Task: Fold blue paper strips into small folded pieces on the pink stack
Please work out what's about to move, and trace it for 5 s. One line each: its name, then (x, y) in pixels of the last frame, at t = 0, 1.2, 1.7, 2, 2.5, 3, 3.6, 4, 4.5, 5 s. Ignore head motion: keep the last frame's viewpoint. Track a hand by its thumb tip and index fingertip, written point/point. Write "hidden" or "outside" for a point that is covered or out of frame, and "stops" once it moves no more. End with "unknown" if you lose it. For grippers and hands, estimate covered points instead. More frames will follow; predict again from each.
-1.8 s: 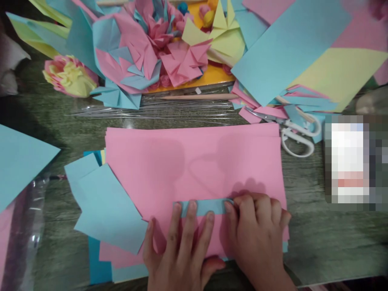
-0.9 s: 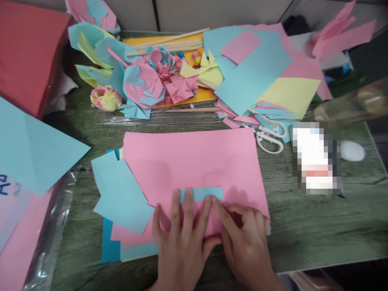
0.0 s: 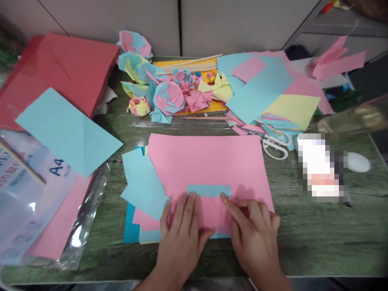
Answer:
light blue folded paper strip: (209, 191) (211, 193) (212, 193) (212, 194) (212, 192) (212, 192) (199, 200) (209, 193) stops
left hand: (212, 228)/(201, 200) (217, 229)/(209, 204) (215, 232)/(213, 209) (220, 231)/(217, 204) (217, 227)/(215, 205) (215, 232)/(212, 207) (194, 220)/(197, 201) (209, 230)/(208, 208) (208, 231)/(207, 210) (204, 230)/(207, 211)
right hand: (235, 215)/(223, 198) (237, 211)/(226, 193) (219, 199)/(225, 190) (229, 206)/(229, 196) (230, 224)/(231, 221) (242, 207)/(247, 206) (245, 234)/(254, 240) (226, 232)/(232, 234) (220, 213)/(224, 211) (236, 193)/(243, 192)

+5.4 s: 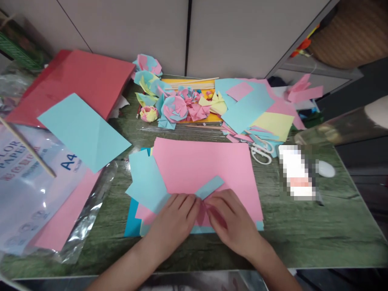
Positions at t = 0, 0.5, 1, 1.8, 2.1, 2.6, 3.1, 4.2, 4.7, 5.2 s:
light blue folded paper strip: (205, 191) (205, 191) (204, 192) (204, 192) (204, 193) (201, 193) (201, 192) (203, 195) (205, 195) (200, 201)
left hand: (191, 212)/(199, 202) (193, 211)/(198, 206) (191, 223)/(194, 208) (194, 225)/(194, 203) (193, 225)/(193, 203) (189, 227)/(188, 205) (189, 223)/(191, 205) (191, 222)/(192, 205) (186, 213)/(191, 206) (187, 205)/(188, 189)
right hand: (214, 213)/(206, 205) (206, 213)/(200, 203) (204, 200)/(201, 202) (201, 200)/(200, 199) (201, 200)/(201, 200) (200, 201)/(201, 201) (200, 201)/(201, 199) (205, 202)/(206, 191) (224, 194)/(221, 178) (224, 221)/(218, 211)

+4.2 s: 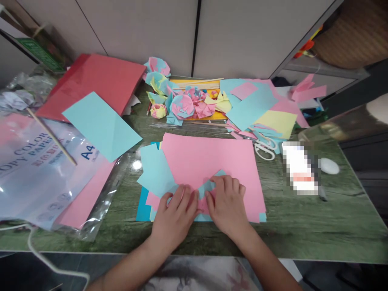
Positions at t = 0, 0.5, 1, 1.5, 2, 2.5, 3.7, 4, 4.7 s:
light blue folded paper strip: (208, 185) (210, 185) (205, 191) (201, 187) (201, 186) (200, 186) stops
left hand: (196, 209)/(198, 194) (192, 201)/(197, 195) (193, 193)/(194, 179) (199, 199)/(199, 183) (202, 202)/(205, 187) (211, 198)/(210, 192) (205, 195)/(207, 191) (211, 205)/(211, 188) (213, 217)/(216, 190)
right hand: (210, 192)/(211, 182) (227, 184)/(225, 170) (227, 209)/(222, 201) (224, 202)/(217, 195) (222, 200)/(215, 193) (222, 198)/(216, 191) (225, 193)/(219, 188) (223, 192)/(219, 188) (221, 189)/(219, 185)

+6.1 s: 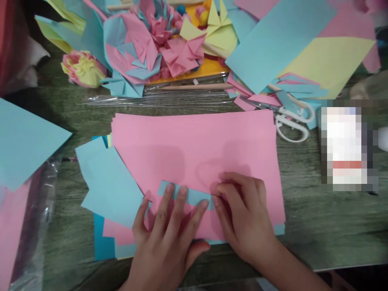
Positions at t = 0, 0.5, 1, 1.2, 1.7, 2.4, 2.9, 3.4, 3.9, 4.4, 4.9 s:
right hand: (220, 200)/(216, 193) (216, 201)/(214, 191) (213, 198)/(213, 190) (213, 198)/(213, 190) (212, 197)/(213, 190) (214, 197)/(214, 191) (210, 199)/(213, 188) (209, 198)/(213, 188) (209, 198)/(212, 188) (217, 200)/(216, 193) (223, 198)/(219, 198)

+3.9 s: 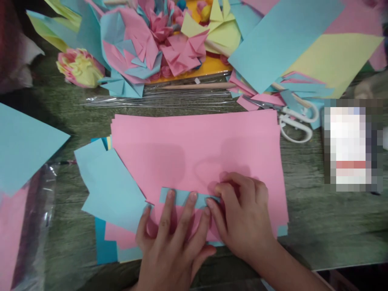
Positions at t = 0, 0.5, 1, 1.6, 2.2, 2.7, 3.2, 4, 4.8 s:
light blue folded paper strip: (188, 199) (188, 199) (189, 200) (193, 209) (196, 212) (196, 201) (196, 196) (195, 193) (194, 193)
left hand: (212, 245)/(210, 214) (211, 241)/(208, 210) (211, 241)/(209, 212) (189, 230)/(207, 208) (187, 221)/(189, 196) (183, 215)/(199, 198) (207, 226)/(211, 196) (199, 217)/(214, 195) (200, 216)/(212, 193)
right hand: (212, 201)/(215, 190) (220, 202)/(219, 195) (227, 200)/(222, 200) (252, 218)/(248, 219) (263, 244)/(261, 221) (227, 201)/(219, 194) (239, 216)/(223, 195) (245, 214)/(227, 195) (240, 216)/(225, 196)

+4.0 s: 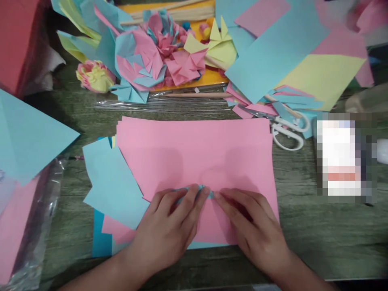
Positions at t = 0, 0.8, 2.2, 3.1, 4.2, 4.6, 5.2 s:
light blue folded paper strip: (190, 193) (188, 193) (187, 194) (189, 194) (200, 227) (204, 223) (190, 216)
left hand: (192, 217)/(207, 196) (193, 216)/(206, 194) (198, 216)/(206, 192) (203, 218)/(208, 192) (210, 270)/(221, 237) (189, 278)/(204, 248) (184, 264)/(185, 244)
right hand: (236, 216)/(219, 196) (231, 218)/(217, 197) (232, 204)/(212, 192) (229, 215)/(215, 201) (238, 225)/(219, 209) (232, 214)/(216, 194) (225, 212)/(205, 194)

